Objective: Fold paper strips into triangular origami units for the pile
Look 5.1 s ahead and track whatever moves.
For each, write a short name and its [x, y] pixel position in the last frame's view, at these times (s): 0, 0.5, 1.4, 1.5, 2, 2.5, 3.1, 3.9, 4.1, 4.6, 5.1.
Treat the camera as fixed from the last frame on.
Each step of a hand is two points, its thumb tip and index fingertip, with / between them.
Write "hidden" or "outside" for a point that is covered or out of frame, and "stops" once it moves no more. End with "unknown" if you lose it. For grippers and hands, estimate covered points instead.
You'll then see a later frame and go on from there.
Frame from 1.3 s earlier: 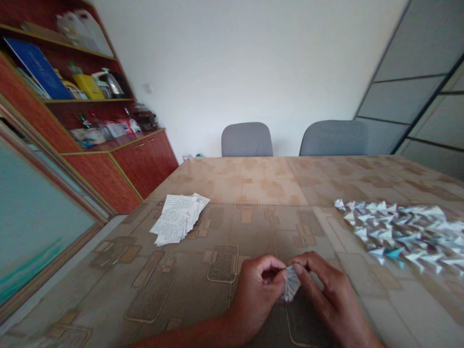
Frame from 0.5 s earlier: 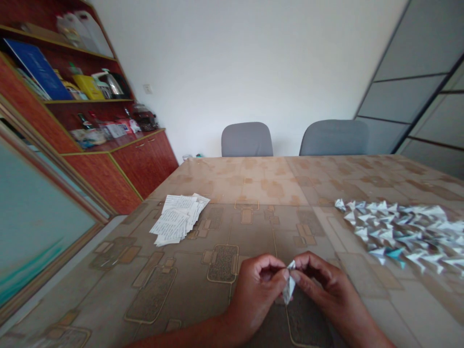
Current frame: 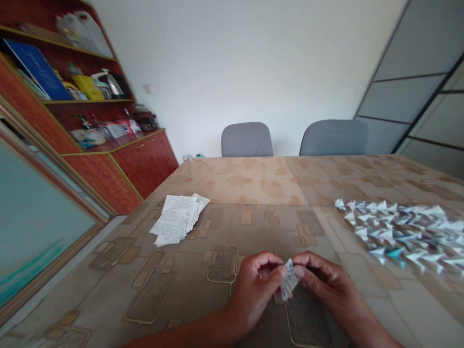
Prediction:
small folded printed paper piece: [289, 280] [287, 279] [287, 282] [286, 283] [289, 287] [290, 287] [290, 279] [289, 276] [290, 279] [291, 267] [291, 265]
left hand: [292, 267]/[289, 276] [292, 267]/[288, 277] [292, 267]/[291, 280] [293, 269]/[292, 281] [296, 278]/[293, 283] [294, 282]/[290, 283] [293, 274]/[289, 269] [292, 284]/[293, 250] [288, 286]/[290, 240] [295, 279]/[289, 265] [293, 268]/[289, 274]
right hand: [294, 267]/[292, 275] [294, 270]/[290, 276] [294, 271]/[291, 275] [294, 272]/[291, 278] [292, 269]/[298, 281] [291, 272]/[297, 282] [296, 264]/[301, 278] [295, 269]/[302, 285] [295, 269]/[296, 277] [300, 260]/[302, 273] [301, 259]/[301, 272]

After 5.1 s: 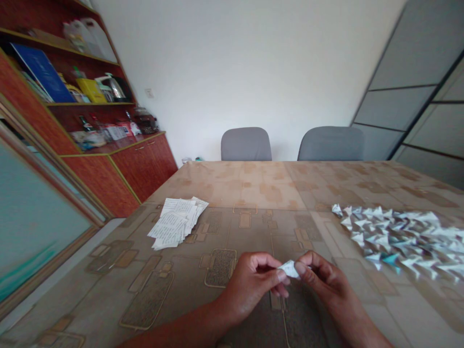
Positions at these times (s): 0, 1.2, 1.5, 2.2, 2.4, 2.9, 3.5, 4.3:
left hand: [290, 273]/[287, 279] [284, 264]/[281, 272] [280, 257]/[278, 266] [288, 272]/[287, 273] [287, 269]/[280, 270] [291, 273]/[287, 275] [292, 277]/[282, 280] [287, 270]/[278, 268]
right hand: [298, 264]/[298, 277] [295, 265]/[300, 286] [297, 268]/[296, 278] [304, 276]/[295, 275] [306, 259]/[298, 252] [298, 263]/[298, 251] [293, 274]/[294, 273] [292, 271]/[290, 271]

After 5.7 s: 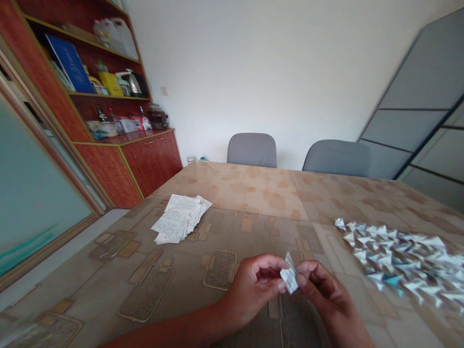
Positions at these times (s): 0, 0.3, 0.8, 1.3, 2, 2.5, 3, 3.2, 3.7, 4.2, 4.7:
small folded printed paper piece: [289, 276] [290, 276] [285, 278] [285, 278] [284, 283] [283, 284] [288, 287] stops
left hand: [292, 285]/[290, 274] [292, 285]/[289, 273] [289, 284]/[287, 276] [281, 281]/[285, 272] [282, 268]/[284, 264] [285, 275]/[287, 270] [288, 282]/[288, 272] [291, 290]/[288, 274] [283, 290]/[291, 281] stops
right hand: [297, 277]/[296, 280] [299, 276]/[296, 280] [295, 280]/[291, 285] [295, 291]/[288, 280] [295, 286]/[285, 282] [292, 283]/[283, 279] [293, 282]/[286, 280] [294, 284]/[287, 281] [295, 290]/[287, 287] [296, 291]/[287, 290] [292, 297]/[288, 288]

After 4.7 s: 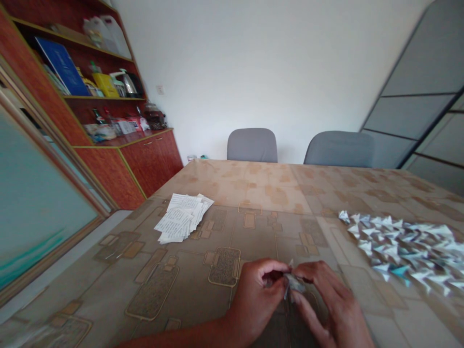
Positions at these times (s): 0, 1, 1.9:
left hand: [289, 281]/[296, 275] [290, 281]/[296, 292] [290, 270]/[292, 285]
right hand: [297, 291]/[293, 282] [297, 282]/[295, 286] [297, 279]/[296, 284]

